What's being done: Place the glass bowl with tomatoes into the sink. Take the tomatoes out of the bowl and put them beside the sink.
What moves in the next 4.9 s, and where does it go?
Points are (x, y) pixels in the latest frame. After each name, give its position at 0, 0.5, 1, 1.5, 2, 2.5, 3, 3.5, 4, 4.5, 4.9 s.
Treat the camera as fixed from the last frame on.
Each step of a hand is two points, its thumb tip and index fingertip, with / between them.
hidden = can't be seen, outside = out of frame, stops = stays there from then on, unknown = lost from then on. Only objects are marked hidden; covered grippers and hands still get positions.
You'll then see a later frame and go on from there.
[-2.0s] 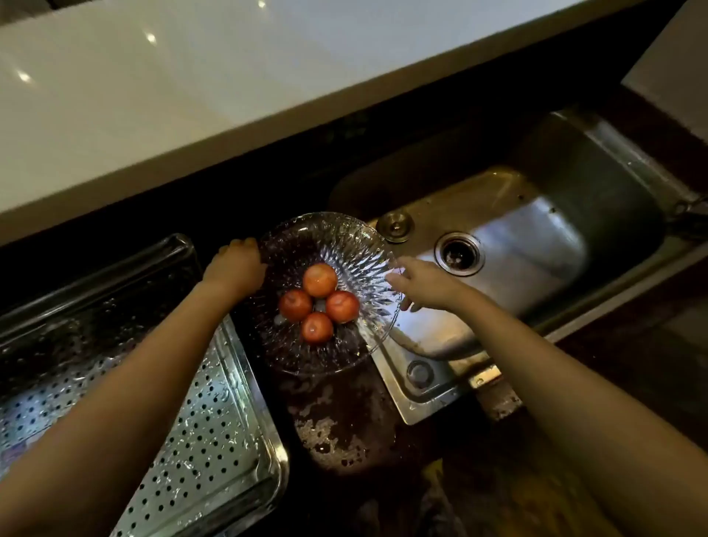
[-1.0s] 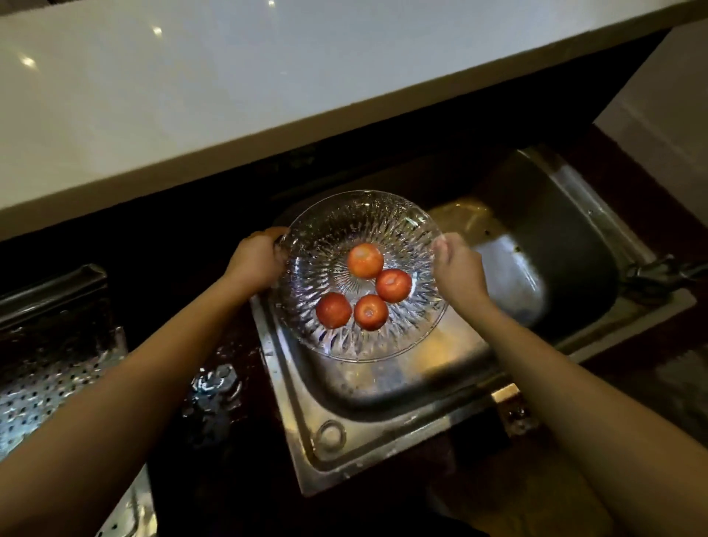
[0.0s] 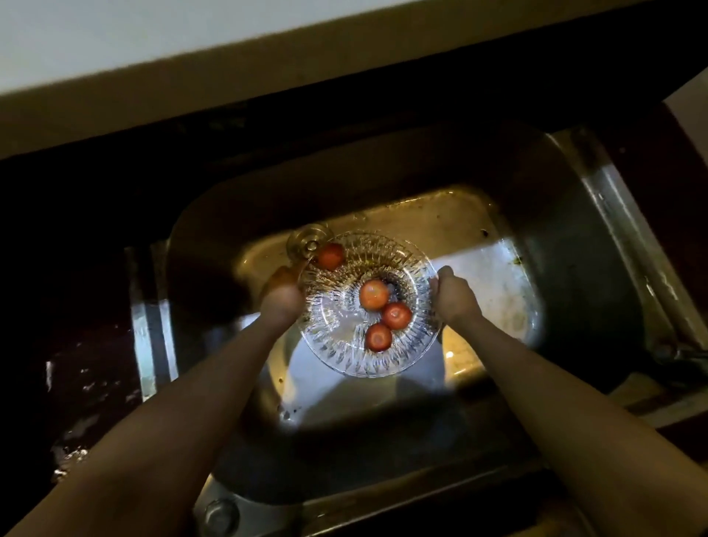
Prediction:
orange-red tomato: (374, 295) (374, 295) (375, 292) (371, 275) (278, 267) (82, 324) (62, 333) (79, 322) (96, 315) stops
red tomato: (330, 256) (330, 256) (371, 253) (348, 254) (255, 277) (105, 341) (89, 354) (79, 357) (63, 361) stops
left hand: (303, 277)/(305, 265) (357, 283)/(353, 239) (374, 263)/(367, 238) (356, 266)/(346, 239) (273, 292)/(243, 249) (125, 357)/(79, 318) (112, 367)/(66, 332) (104, 370)/(51, 333) (185, 362)/(171, 316) (381, 353)/(366, 315) (391, 351)/(381, 318)
right hand: (433, 277)/(441, 281) (414, 270)/(426, 261) (367, 313)/(374, 280) (369, 291)/(373, 257) (297, 277)/(299, 223) (139, 326)/(132, 269) (99, 337)/(93, 280) (95, 336)/(94, 276) (270, 302)/(273, 255) (412, 339)/(409, 303) (402, 335)/(396, 304)

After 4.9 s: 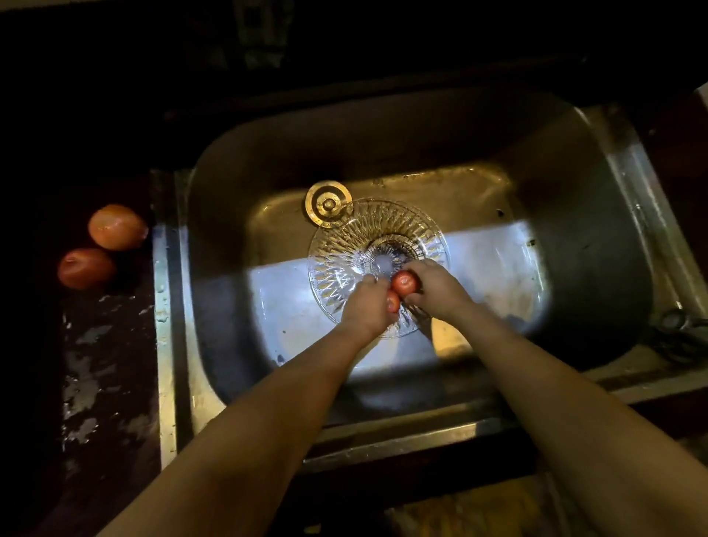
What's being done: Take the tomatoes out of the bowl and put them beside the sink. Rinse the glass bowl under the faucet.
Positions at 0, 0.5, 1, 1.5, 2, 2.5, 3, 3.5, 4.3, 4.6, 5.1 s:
clear patterned glass bowl: (378, 268) (378, 268) (378, 268) (378, 268) (378, 268) (378, 268) (377, 268) (384, 267) (490, 227) (528, 217) (540, 211)
red tomato: (405, 283) (347, 257) (147, 284) (118, 280) stops
red tomato: (392, 302) (324, 287) (111, 329) (92, 316) (94, 315) (85, 319) stops
metal faucet handle: (684, 322) (684, 322) (684, 322) (684, 322) (684, 322) (684, 322) (684, 322) (684, 322) outside (706, 316) (704, 311)
left hand: (395, 313)/(388, 282) (338, 310)/(329, 266) (137, 348)/(100, 312) (114, 326)/(77, 292) (115, 333)/(76, 292) (177, 335)/(170, 297) (311, 284)/(300, 287) (321, 274)/(326, 272) (391, 211)/(403, 213) (424, 202)/(435, 205) (434, 199)/(446, 202)
right hand: (407, 300)/(404, 271) (348, 280)/(342, 240) (148, 310)/(146, 259) (118, 303)/(126, 251) (121, 302)/(130, 245) (239, 308)/(252, 272) (436, 297)/(449, 291) (445, 289)/(452, 289) outside outside/(692, 299) outside/(692, 297)

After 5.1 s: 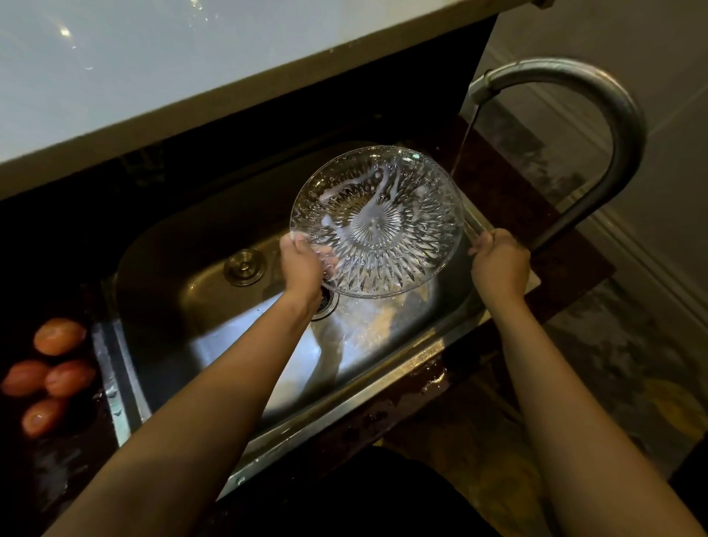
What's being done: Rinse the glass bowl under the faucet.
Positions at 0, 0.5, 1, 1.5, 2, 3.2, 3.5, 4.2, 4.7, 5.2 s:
clear patterned glass bowl: (377, 221) (388, 216) (402, 216) (407, 197) (408, 199) (430, 175) (395, 194) (385, 236) (396, 233) (369, 201)
left hand: (297, 238)/(307, 237) (304, 226)/(314, 227) (347, 215)/(333, 180) (453, 171)/(455, 138) (426, 236)/(415, 194) (448, 218)/(445, 174) (452, 162)/(442, 120) (314, 187)/(333, 187) (315, 192)/(337, 192) (308, 209)/(312, 203)
right hand: (489, 230)/(477, 244) (488, 209)/(495, 206) (479, 213)/(459, 220) (500, 182)/(474, 196) (494, 175)/(466, 189) (526, 164)/(495, 172) (495, 181)/(464, 190) (429, 161)/(437, 173) (414, 150)/(420, 171) (444, 146)/(438, 175)

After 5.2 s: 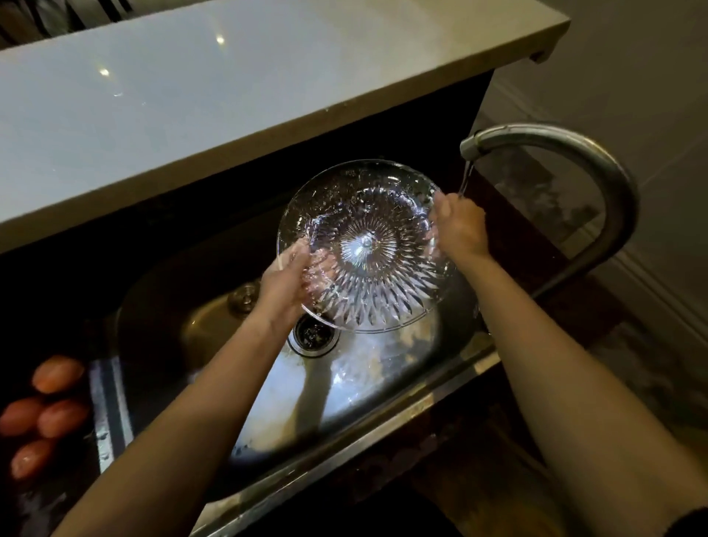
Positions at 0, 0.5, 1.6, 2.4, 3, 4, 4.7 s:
clear patterned glass bowl: (366, 245) (393, 271) (378, 221) (380, 223) (401, 216) (366, 225) (407, 237)
left hand: (307, 251)/(311, 244) (365, 185)/(380, 196) (447, 226)/(447, 187) (446, 198)/(439, 161) (412, 288)/(412, 235) (295, 225)/(335, 218) (325, 237)/(362, 231)
right hand: (441, 192)/(435, 219) (410, 175)/(426, 199) (473, 185)/(441, 195) (487, 193)/(452, 205) (496, 185)/(464, 199) (351, 261)/(344, 225) (353, 224)/(362, 190)

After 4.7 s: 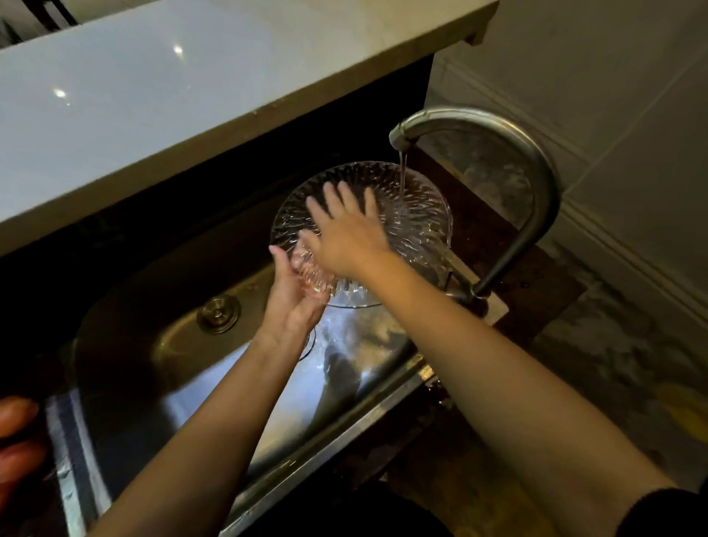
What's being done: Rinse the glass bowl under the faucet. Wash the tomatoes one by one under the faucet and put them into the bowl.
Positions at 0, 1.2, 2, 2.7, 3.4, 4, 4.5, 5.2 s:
clear patterned glass bowl: (362, 234) (350, 249) (312, 295) (249, 373) (265, 377) stops
orange-red tomato: (14, 416) (14, 416) (14, 416) (14, 416) (14, 416) (14, 416) (14, 416) (48, 357)
left hand: (277, 242)/(317, 232) (405, 153)/(401, 169) (251, 306)/(265, 306) (190, 391)/(189, 390) (198, 417)/(199, 406) (90, 489)/(98, 465) (121, 530)/(88, 492) (66, 459)/(45, 422)
right hand: (304, 226)/(311, 190) (411, 195)/(398, 216) (352, 248)/(336, 267) (305, 337)/(303, 335) (309, 330)/(310, 325) (168, 371)/(174, 341) (21, 421)/(15, 375) (63, 375)/(42, 336)

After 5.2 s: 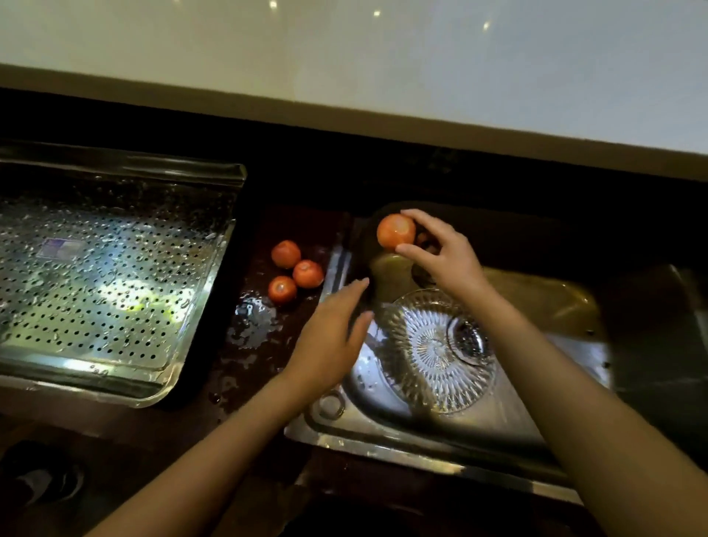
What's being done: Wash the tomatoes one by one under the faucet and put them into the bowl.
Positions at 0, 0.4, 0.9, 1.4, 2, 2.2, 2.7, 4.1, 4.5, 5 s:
orange-red tomato: (396, 231) (605, 301) outside outside outside outside outside outside outside outside
left hand: (369, 310)/(368, 273) (588, 281)/(595, 287) outside outside outside outside outside outside outside outside
right hand: (396, 251)/(400, 213) (594, 322)/(617, 282) outside outside outside outside outside outside outside outside

